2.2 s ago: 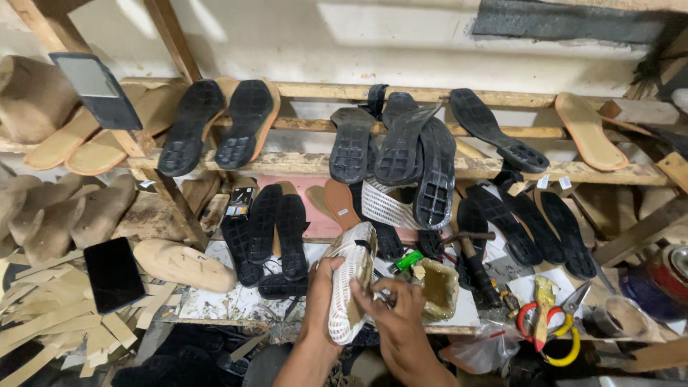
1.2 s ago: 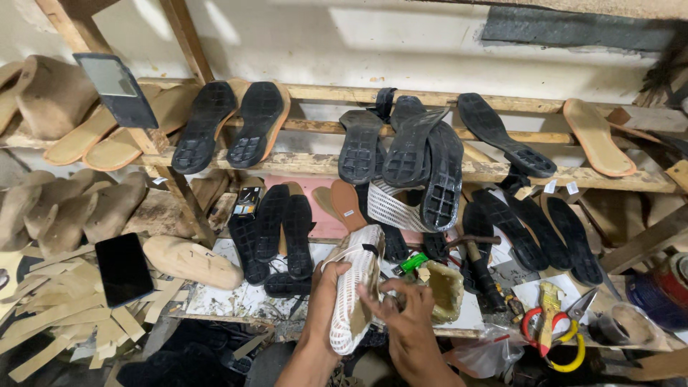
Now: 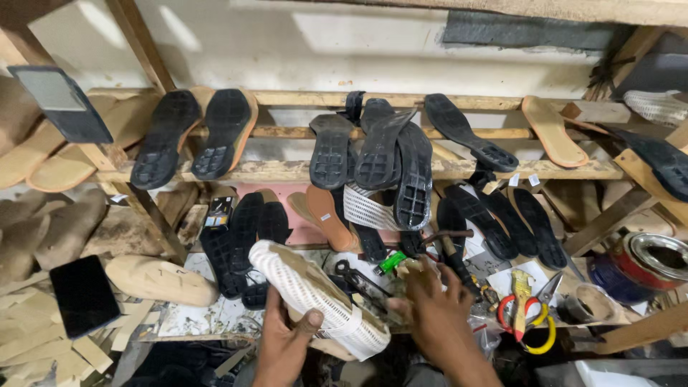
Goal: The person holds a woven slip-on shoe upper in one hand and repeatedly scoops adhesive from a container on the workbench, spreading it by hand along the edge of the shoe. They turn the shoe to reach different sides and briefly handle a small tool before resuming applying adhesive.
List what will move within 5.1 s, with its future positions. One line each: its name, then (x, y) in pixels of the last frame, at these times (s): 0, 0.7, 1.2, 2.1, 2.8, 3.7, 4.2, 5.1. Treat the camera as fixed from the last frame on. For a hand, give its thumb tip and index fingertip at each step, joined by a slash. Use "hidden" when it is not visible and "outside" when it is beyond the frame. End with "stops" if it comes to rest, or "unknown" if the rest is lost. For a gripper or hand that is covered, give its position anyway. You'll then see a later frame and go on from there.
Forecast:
white woven slip-on shoe: (319, 300) (352, 300) (357, 301) (352, 292) (348, 286) (351, 301) (349, 307) (338, 319)
left hand: (321, 308)/(297, 270) (351, 327)/(345, 291) (357, 328)/(350, 293) (353, 326)/(338, 267) (358, 325)/(328, 258) (358, 347)/(333, 265) (350, 331)/(335, 262) (329, 307)/(339, 276)
right hand: (388, 307)/(399, 268) (418, 298)/(398, 297) (393, 316)/(377, 298) (374, 304)/(361, 299) (388, 289)/(359, 277) (379, 285)/(359, 261) (392, 291)/(363, 270) (411, 293)/(397, 283)

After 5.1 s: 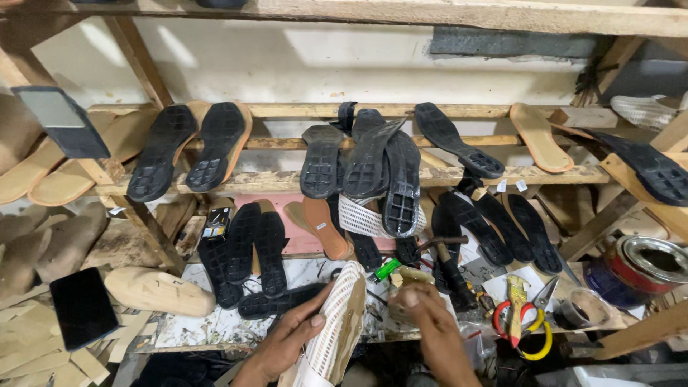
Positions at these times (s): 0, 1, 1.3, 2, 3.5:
white woven slip-on shoe: (334, 328) (336, 330) (337, 340) (323, 325) (304, 321)
left hand: (325, 315)/(335, 284) (326, 316)/(342, 289) (328, 324)/(347, 301) (297, 297)/(333, 295) (264, 296)/(295, 290)
right hand: (406, 300)/(393, 291) (371, 341)/(341, 339) (381, 322)/(363, 295) (369, 342)/(344, 318) (358, 340)/(373, 300)

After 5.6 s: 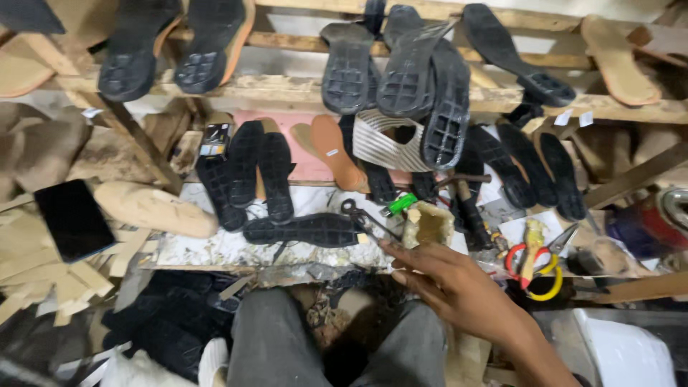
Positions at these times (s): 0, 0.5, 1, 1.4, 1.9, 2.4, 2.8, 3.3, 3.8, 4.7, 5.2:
white woven slip-on shoe: hidden hidden hidden hidden hidden hidden hidden outside outside (341, 263) (363, 277)
right hand: (399, 283)/(381, 243) (390, 280)/(379, 245) (373, 257)/(371, 220) (354, 235)/(363, 204) (370, 240)/(380, 210) (355, 239)/(362, 202) (217, 334)/(202, 294) outside outside (416, 264)/(430, 220) (423, 238)/(444, 201)

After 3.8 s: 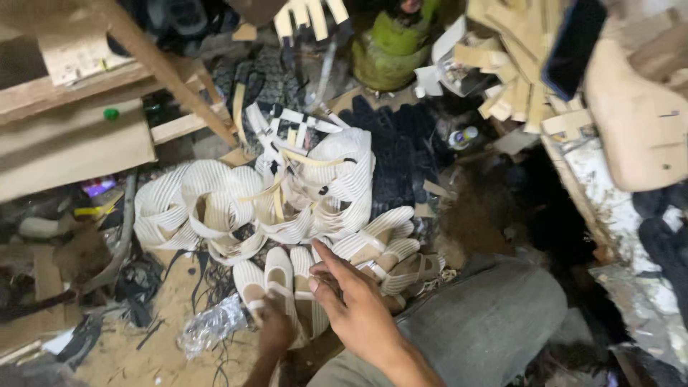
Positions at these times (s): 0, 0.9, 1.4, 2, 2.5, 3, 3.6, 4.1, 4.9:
white woven slip-on shoe: (253, 292) outside (648, 383) (648, 360) (663, 366) (645, 349) (657, 359) outside outside
left hand: (294, 310)/(271, 290) (635, 341)/(640, 347) (592, 324)/(592, 367) (606, 317)/(600, 304) (625, 319)/(621, 307) (607, 297)/(611, 296) (631, 316)/(632, 302) outside/(681, 327) (687, 333)/(678, 309)
right hand: (311, 283)/(315, 239) outside outside outside outside outside outside outside outside

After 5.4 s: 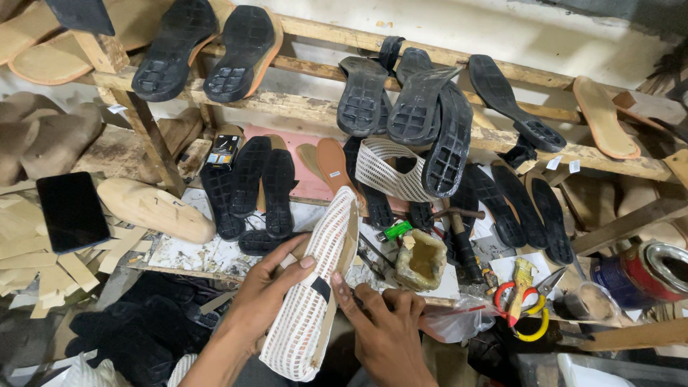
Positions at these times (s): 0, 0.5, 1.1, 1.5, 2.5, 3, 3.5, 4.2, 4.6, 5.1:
white woven slip-on shoe: (314, 285) (313, 293) (313, 301) (300, 282) (326, 271) (324, 275) (324, 288) (302, 274) (317, 273) (326, 266)
left hand: (311, 263)/(313, 240) (308, 270)/(316, 250) (307, 275)/(321, 262) (276, 268)/(298, 258) (318, 261)/(323, 239) (320, 264)/(319, 237) (317, 268)/(326, 251) (287, 259)/(301, 255) (303, 259)/(313, 253) (314, 250)/(320, 243)
right hand: (364, 318)/(337, 282) (349, 323)/(319, 305) (362, 316)/(329, 304) (391, 282)/(393, 252) (359, 335)/(334, 289) (370, 328)/(337, 299) (388, 301)/(369, 262) (390, 285)/(401, 253) (416, 275)/(418, 261) (352, 335)/(343, 287)

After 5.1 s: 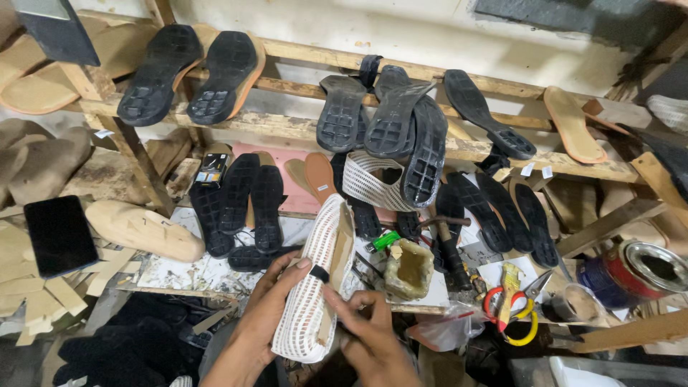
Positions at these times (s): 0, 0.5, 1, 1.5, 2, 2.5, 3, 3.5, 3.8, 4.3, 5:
white woven slip-on shoe: (316, 279) (312, 277) (309, 281) (310, 281) (307, 280) (313, 286) (299, 273) (272, 274) (307, 291) (309, 301) (310, 304)
left hand: (303, 264)/(310, 256) (306, 259)/(297, 252) (303, 262)/(300, 256) (306, 262)/(304, 256) (303, 258)/(299, 260) (300, 265)/(312, 261) (237, 303)/(295, 266) (219, 267)/(255, 249) (262, 251)/(297, 248) (285, 260)/(314, 251) (292, 269)/(321, 261)
right hand: (344, 348)/(333, 299) (348, 335)/(330, 297) (347, 333)/(327, 312) (339, 340)/(314, 325) (341, 346)/(323, 338) (364, 322)/(326, 297) (291, 322)/(368, 253) (388, 281)/(399, 251) (401, 279)/(405, 264) (398, 278)/(403, 268) (370, 304)/(348, 267)

